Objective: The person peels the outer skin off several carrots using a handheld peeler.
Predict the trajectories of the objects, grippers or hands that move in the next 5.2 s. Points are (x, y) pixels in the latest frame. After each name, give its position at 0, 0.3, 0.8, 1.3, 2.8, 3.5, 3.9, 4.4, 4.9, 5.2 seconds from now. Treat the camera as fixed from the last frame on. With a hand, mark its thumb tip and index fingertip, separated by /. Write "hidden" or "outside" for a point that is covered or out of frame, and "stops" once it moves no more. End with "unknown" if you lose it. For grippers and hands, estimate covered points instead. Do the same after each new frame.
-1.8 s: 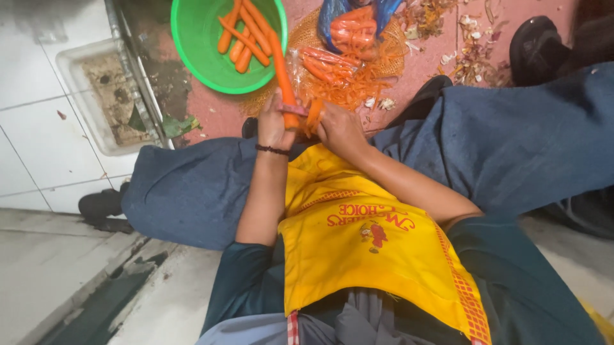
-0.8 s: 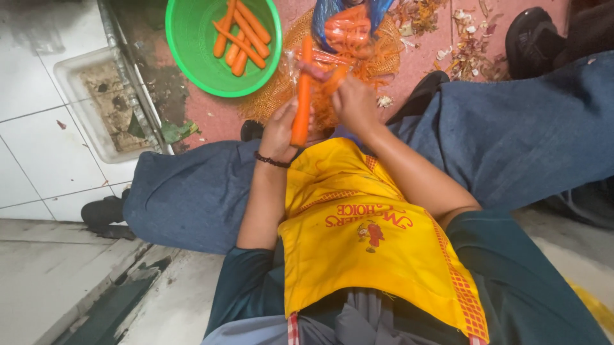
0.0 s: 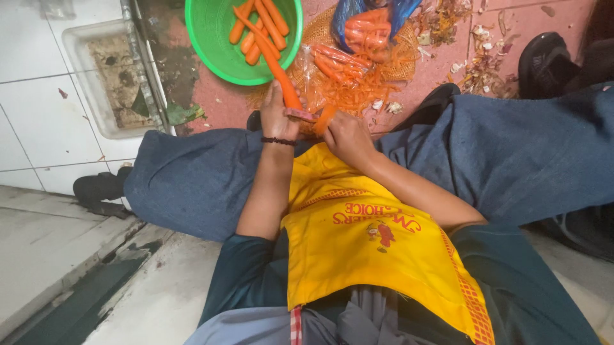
pink handheld peeler: (303, 116) (307, 105) (366, 46) (300, 118) (359, 84) (346, 66) (341, 76) (304, 106) (304, 105) (316, 80)
long tapered carrot: (279, 75) (291, 75) (313, 83) (280, 75) (247, 44) stops
curved carrot: hidden hidden hidden hidden hidden (337, 78) (314, 97) (290, 88) (295, 86) (310, 93)
left hand: (273, 82)/(285, 80) (286, 84)/(298, 79) (309, 92)/(325, 84) (272, 82)/(286, 80) (309, 68)/(311, 64) (336, 65)/(331, 50) (309, 89)/(319, 91) (277, 78)/(292, 79) (285, 77)/(300, 80) (304, 84)/(313, 85)
right hand: (325, 128)/(325, 122) (329, 119)/(326, 111) (370, 73)/(373, 77) (321, 130)/(319, 119) (372, 96)/(373, 92) (334, 94)/(347, 72) (335, 96)/(338, 85) (314, 118)/(314, 107) (316, 115)/(316, 104) (328, 96)/(329, 86)

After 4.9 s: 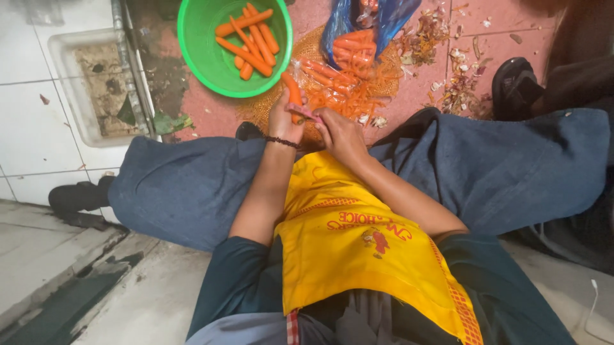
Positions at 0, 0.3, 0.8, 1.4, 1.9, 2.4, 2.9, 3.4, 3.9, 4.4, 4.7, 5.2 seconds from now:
pink handheld peeler: (306, 114) (317, 91) (318, 94) (323, 91) (335, 85) (302, 116) (358, 67) (301, 118) (339, 74) (300, 117) (304, 112) (339, 76)
curved carrot: (294, 97) (309, 104) (307, 99) (313, 104) (303, 93) (293, 93) (330, 116) (287, 94) (323, 108) (287, 93) (294, 92) (304, 95)
left hand: (284, 88)/(299, 91) (304, 95)/(312, 96) (301, 93)/(314, 87) (306, 98)/(318, 98) (290, 82)/(311, 89) (282, 84)/(294, 85) (324, 110)/(337, 104) (274, 85)/(284, 79) (317, 97)/(325, 84) (272, 85)/(292, 87) (282, 86)/(296, 87) (292, 89)/(309, 89)
right hand: (317, 124)/(318, 114) (329, 106)/(330, 97) (334, 105)/(333, 98) (334, 105)/(337, 97) (341, 96)/(344, 93) (315, 128)/(321, 122) (364, 86)/(365, 81) (319, 130)/(321, 124) (348, 92)/(352, 86) (319, 129)/(319, 125) (322, 125)/(323, 115) (350, 93)/(351, 90)

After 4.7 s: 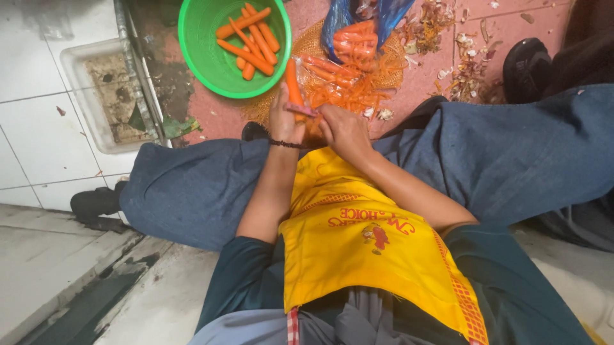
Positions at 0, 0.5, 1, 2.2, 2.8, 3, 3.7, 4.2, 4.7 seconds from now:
pink handheld peeler: (303, 110) (337, 71) (302, 113) (349, 60) (300, 117) (306, 102) (300, 120) (326, 76) (300, 118)
curved carrot: (294, 90) (304, 93) (289, 90) (319, 100) (283, 93) (298, 95) (279, 92) (312, 105) (279, 94)
left hand: (281, 85)/(296, 85) (291, 87)/(309, 87) (275, 86)/(291, 86) (309, 93)/(321, 85) (269, 88)/(281, 77) (285, 90)/(297, 91) (266, 90)/(280, 83) (301, 93)/(314, 95) (269, 91)/(282, 83)
right hand: (322, 122)/(323, 113) (349, 88)/(351, 85) (319, 125)/(320, 117) (357, 73)/(357, 72) (311, 127)/(316, 122) (319, 114)/(323, 109) (312, 128)/(314, 124) (339, 90)/(339, 87) (317, 129)/(317, 126)

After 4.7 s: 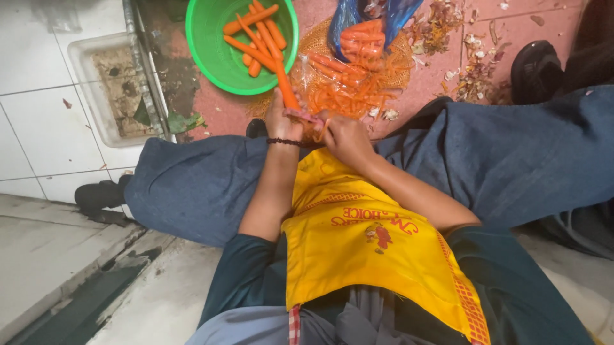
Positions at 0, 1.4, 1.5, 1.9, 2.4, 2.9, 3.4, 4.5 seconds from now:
pink handheld peeler: (306, 116) (312, 105) (316, 91) (332, 87) (307, 111) (352, 62) (308, 104) (309, 114)
curved carrot: (286, 91) (300, 92) (311, 97) (303, 94) (293, 91) (318, 100) (296, 93) (298, 92)
left hand: (275, 88)/(288, 81) (290, 89)/(303, 89) (302, 91)/(311, 89) (291, 89)/(306, 84) (283, 86)/(296, 77) (311, 92)/(327, 84) (286, 87)/(301, 78) (288, 85)/(301, 75)
right hand: (323, 127)/(323, 124) (330, 117)/(329, 108) (338, 108)/(339, 102) (343, 100)/(345, 90) (330, 123)/(325, 113) (363, 83)/(364, 76) (331, 121)/(330, 114) (330, 126)/(331, 118)

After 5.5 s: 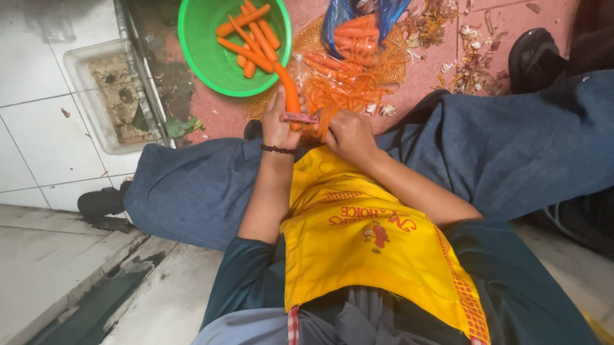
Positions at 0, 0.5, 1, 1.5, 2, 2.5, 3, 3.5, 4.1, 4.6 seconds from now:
pink handheld peeler: (301, 118) (345, 60) (362, 56) (326, 83) (341, 65) (339, 67) (355, 58) (335, 71) (342, 68) (349, 87)
curved carrot: (291, 94) (314, 97) (331, 97) (314, 84) (321, 88) (319, 88) (317, 89) (317, 98) (312, 101) (332, 117)
left hand: (280, 87)/(292, 76) (305, 92)/(311, 74) (308, 95)/(324, 94) (317, 90)/(310, 73) (320, 94)/(317, 77) (316, 93)/(319, 83) (313, 90)/(317, 78) (313, 90)/(324, 93) (317, 88)/(323, 81) (335, 105)/(350, 109)
right hand: (325, 128)/(321, 119) (350, 81)/(350, 85) (354, 79)/(348, 77) (342, 103)/(347, 104) (355, 86)/(361, 94) (352, 89)/(358, 93) (363, 81)/(363, 81) (347, 94)/(352, 98) (349, 86)/(354, 92) (351, 88)/(360, 95)

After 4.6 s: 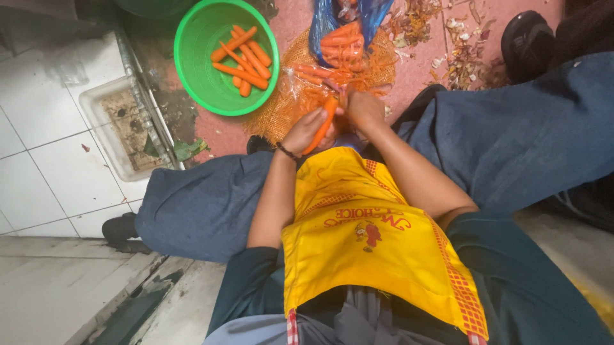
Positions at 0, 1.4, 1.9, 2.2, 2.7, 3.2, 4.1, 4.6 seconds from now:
pink handheld peeler: (339, 93) (337, 93) (333, 82) (322, 76) (315, 101) (342, 71) (355, 64) (348, 63)
curved carrot: (323, 125) (241, 46) stops
slim carrot: hidden hidden hidden (318, 93) (322, 118) (336, 110) (338, 113) (334, 109)
left hand: (325, 112)/(340, 114) (296, 58)/(290, 56) (313, 81)/(306, 75) (309, 78)/(303, 75) (314, 102)/(324, 100) (333, 101)/(338, 104) (341, 102)/(347, 103) (334, 95)/(346, 98)
right hand: (341, 94)/(351, 100) (349, 100)/(352, 101) (342, 99)/(347, 92) (317, 101)/(319, 73) (315, 111)/(316, 103) (337, 82)/(343, 76) (346, 74)/(351, 68) (342, 72)/(344, 74)

